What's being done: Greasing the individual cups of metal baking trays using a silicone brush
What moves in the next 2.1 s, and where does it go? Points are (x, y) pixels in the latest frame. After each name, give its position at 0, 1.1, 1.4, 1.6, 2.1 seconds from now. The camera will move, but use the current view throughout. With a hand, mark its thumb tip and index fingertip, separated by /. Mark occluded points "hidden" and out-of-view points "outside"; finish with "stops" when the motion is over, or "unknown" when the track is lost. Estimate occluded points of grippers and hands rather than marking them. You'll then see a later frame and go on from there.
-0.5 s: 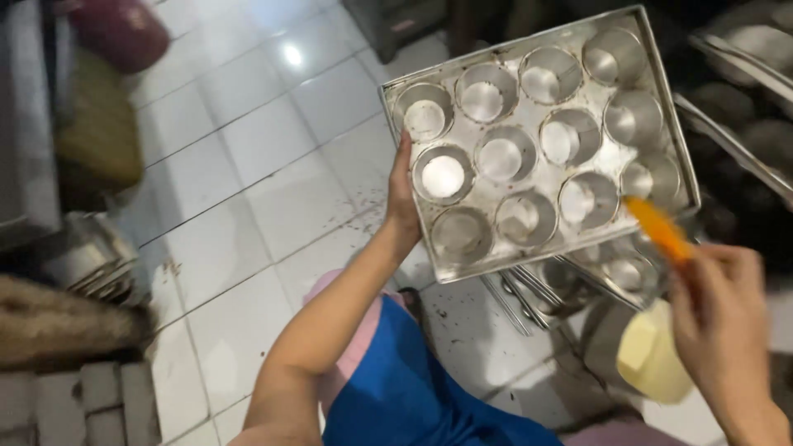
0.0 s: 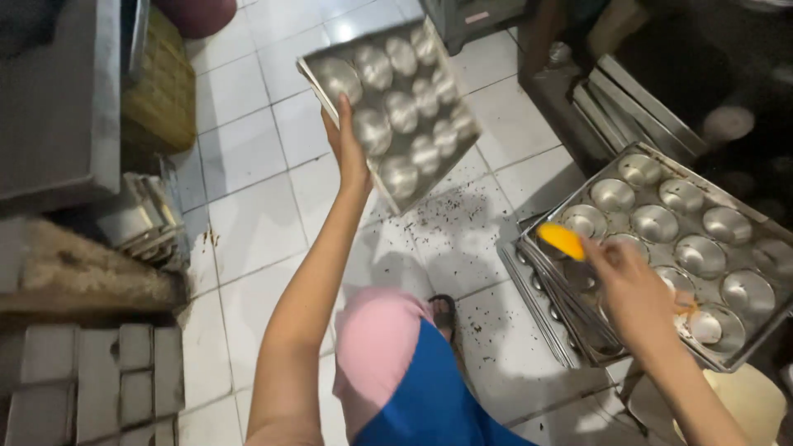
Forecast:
metal twelve-cup baking tray: (392, 111) (425, 193) (426, 181) (454, 115) (552, 149)
orange silicone brush: (592, 256) (603, 378) (629, 334) (617, 377) (698, 334)
left hand: (347, 106)/(339, 95) (421, 229)/(454, 210) (447, 215)/(455, 178) (454, 146)/(439, 109) (443, 129)/(467, 115)
right hand: (594, 267)/(593, 255) (624, 404)/(596, 366) (643, 367)/(626, 331) (623, 385)/(604, 368) (694, 359)/(700, 336)

